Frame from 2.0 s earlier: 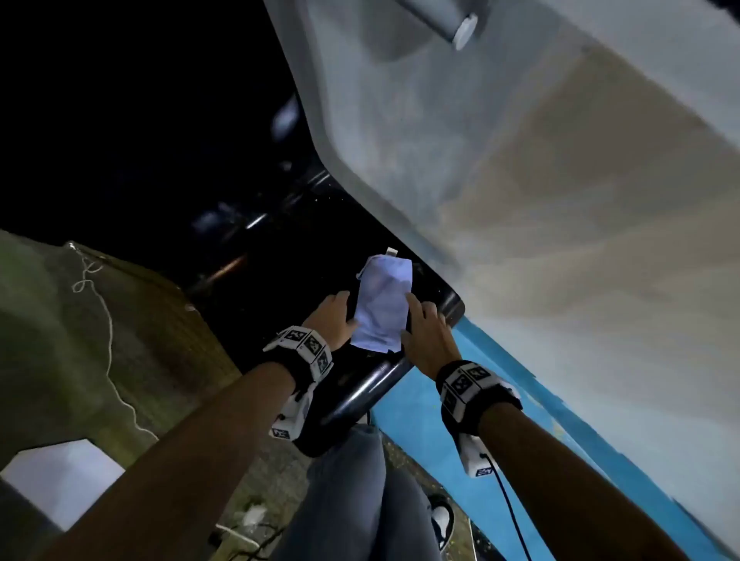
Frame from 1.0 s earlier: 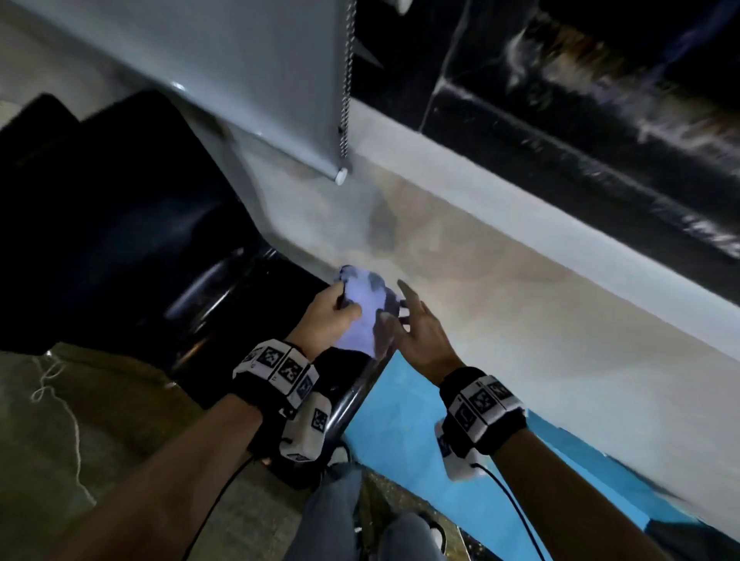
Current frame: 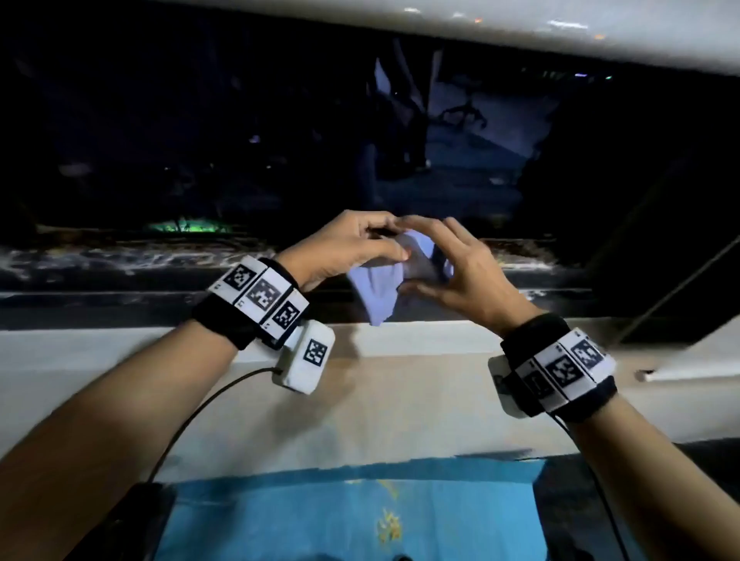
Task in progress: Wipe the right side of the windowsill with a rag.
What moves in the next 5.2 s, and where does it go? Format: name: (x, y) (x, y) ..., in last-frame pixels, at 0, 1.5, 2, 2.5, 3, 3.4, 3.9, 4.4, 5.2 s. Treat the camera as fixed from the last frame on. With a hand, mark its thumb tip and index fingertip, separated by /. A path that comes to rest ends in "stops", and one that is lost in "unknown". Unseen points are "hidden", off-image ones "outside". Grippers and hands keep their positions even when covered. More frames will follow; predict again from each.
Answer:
light purple rag: (393, 273) (540, 242) (519, 248) (517, 243) (524, 245) (547, 236) (536, 245) (513, 256) (564, 257)
left hand: (402, 254)/(413, 235) (444, 256)/(436, 239) stops
right hand: (400, 286)/(400, 224) (547, 250)/(541, 240) (532, 256)/(516, 252) (525, 250)/(519, 238) (535, 248)/(535, 235) (556, 248)/(546, 229) (530, 252)/(539, 240) (515, 264)/(517, 246) (562, 268)/(564, 259)

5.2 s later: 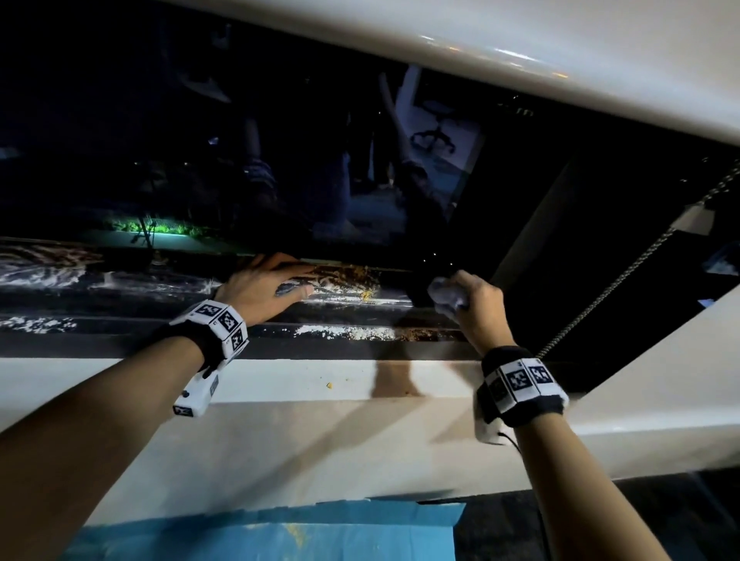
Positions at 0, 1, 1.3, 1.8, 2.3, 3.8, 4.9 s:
light purple rag: (446, 295) (392, 303) (436, 294) (399, 303) (373, 314) hidden (360, 273)
right hand: (443, 308)/(445, 297) (396, 322)/(388, 312) (440, 306)/(431, 294) (409, 315)/(393, 300) (379, 332)/(366, 307) (421, 293)/(430, 282) (368, 279)/(365, 264)

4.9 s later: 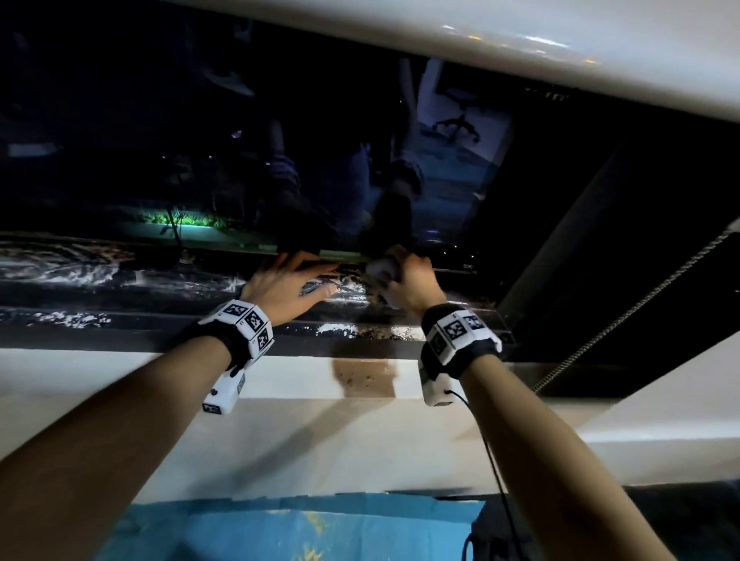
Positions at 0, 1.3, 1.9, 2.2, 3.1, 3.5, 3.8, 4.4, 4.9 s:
light purple rag: (383, 272) (353, 269) (339, 265) (377, 266) (313, 285) (364, 276) (328, 294) (323, 290) (381, 290)
left hand: (334, 288)/(336, 263) (283, 284)/(285, 261) stops
right hand: (391, 279)/(387, 263) (357, 278)/(347, 267) (339, 278)/(336, 262) (375, 272)/(372, 264) (306, 292)/(305, 282) (348, 288)/(368, 278) (331, 310)/(332, 291) (329, 316)/(330, 282) (383, 292)/(398, 288)

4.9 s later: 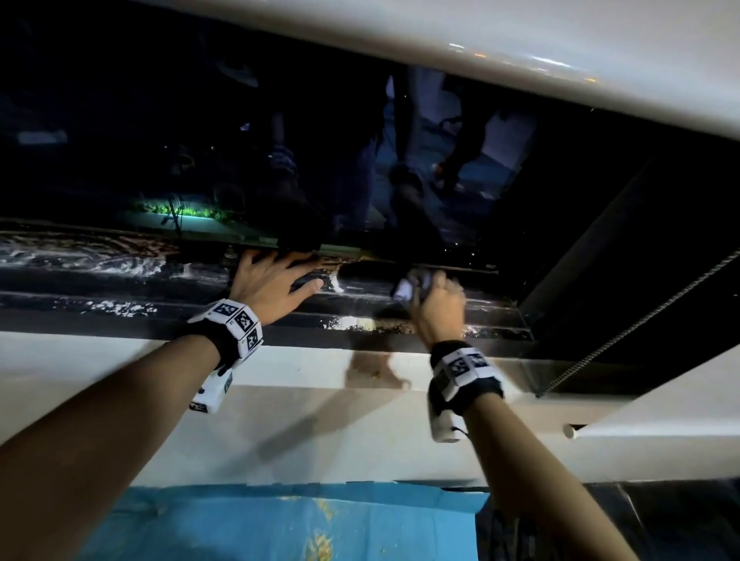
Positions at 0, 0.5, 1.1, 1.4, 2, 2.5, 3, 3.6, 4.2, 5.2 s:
light purple rag: (410, 287) (460, 287) (423, 271) (460, 275) (424, 303) (423, 300) (485, 300) (447, 305) hidden (314, 273)
left hand: (323, 281)/(321, 258) (322, 281)/(320, 257) (322, 281)/(320, 257) (324, 281)/(321, 258) (323, 282)/(321, 258) (322, 281)/(321, 257) (323, 281)/(320, 258) (323, 280)/(319, 259) (287, 254)/(285, 245) (242, 254)/(238, 249)
right hand: (413, 289)/(426, 285) (455, 288)/(475, 282) (428, 276)/(432, 254) (448, 280)/(472, 270) (425, 310)/(421, 285) (428, 308)/(420, 284) (477, 324)/(475, 300) (445, 332)/(454, 306) (387, 272)/(424, 260) (317, 274)/(317, 272)

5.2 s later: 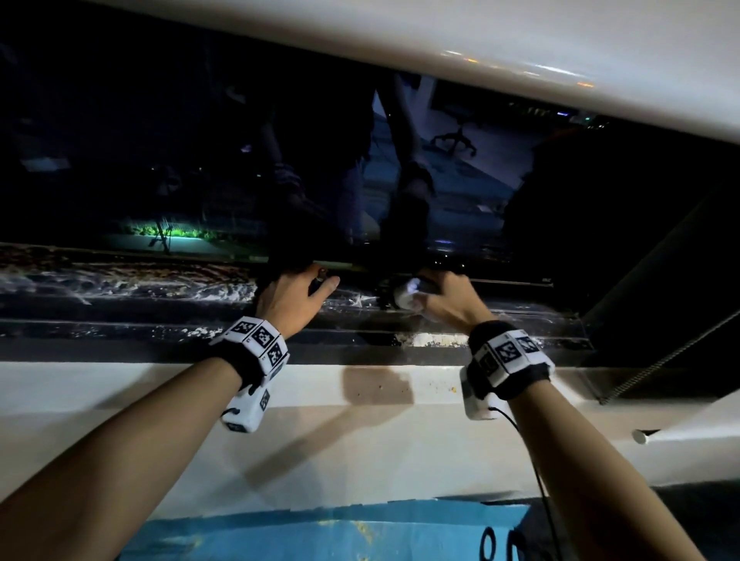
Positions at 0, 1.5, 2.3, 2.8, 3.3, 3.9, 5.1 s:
light purple rag: (408, 294) (437, 285) (400, 266) (414, 291) (392, 299) (408, 297) (466, 288)
right hand: (413, 295)/(409, 293) (433, 286)/(436, 275) (399, 271)/(391, 260) (403, 286)/(404, 285) (392, 304)/(387, 302) (407, 304)/(412, 307) (443, 301)/(455, 284)

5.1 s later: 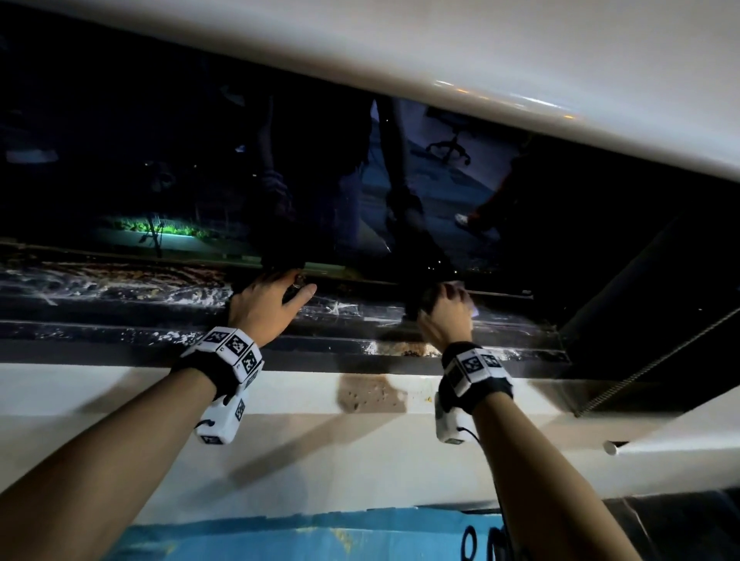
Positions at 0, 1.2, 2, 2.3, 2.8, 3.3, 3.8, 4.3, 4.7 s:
light purple rag: (445, 297) (457, 308) (418, 312) (480, 308) (520, 295) (502, 291) (500, 316) (528, 315) (415, 312)
left hand: (312, 286)/(298, 274) (441, 284)/(438, 280) (377, 298)/(370, 281) (373, 299)/(368, 281) (374, 298)/(369, 282) (374, 297)/(369, 282) (372, 298)/(366, 282) (370, 300)/(365, 286) (361, 294)/(362, 275)
right hand: (421, 310)/(435, 294) (479, 287)/(476, 280) (425, 317)/(427, 321) (449, 304)/(461, 297) (508, 295)/(509, 293) (504, 298)/(497, 289) (468, 313)/(470, 297) (492, 317)/(497, 297) (429, 324)/(412, 309)

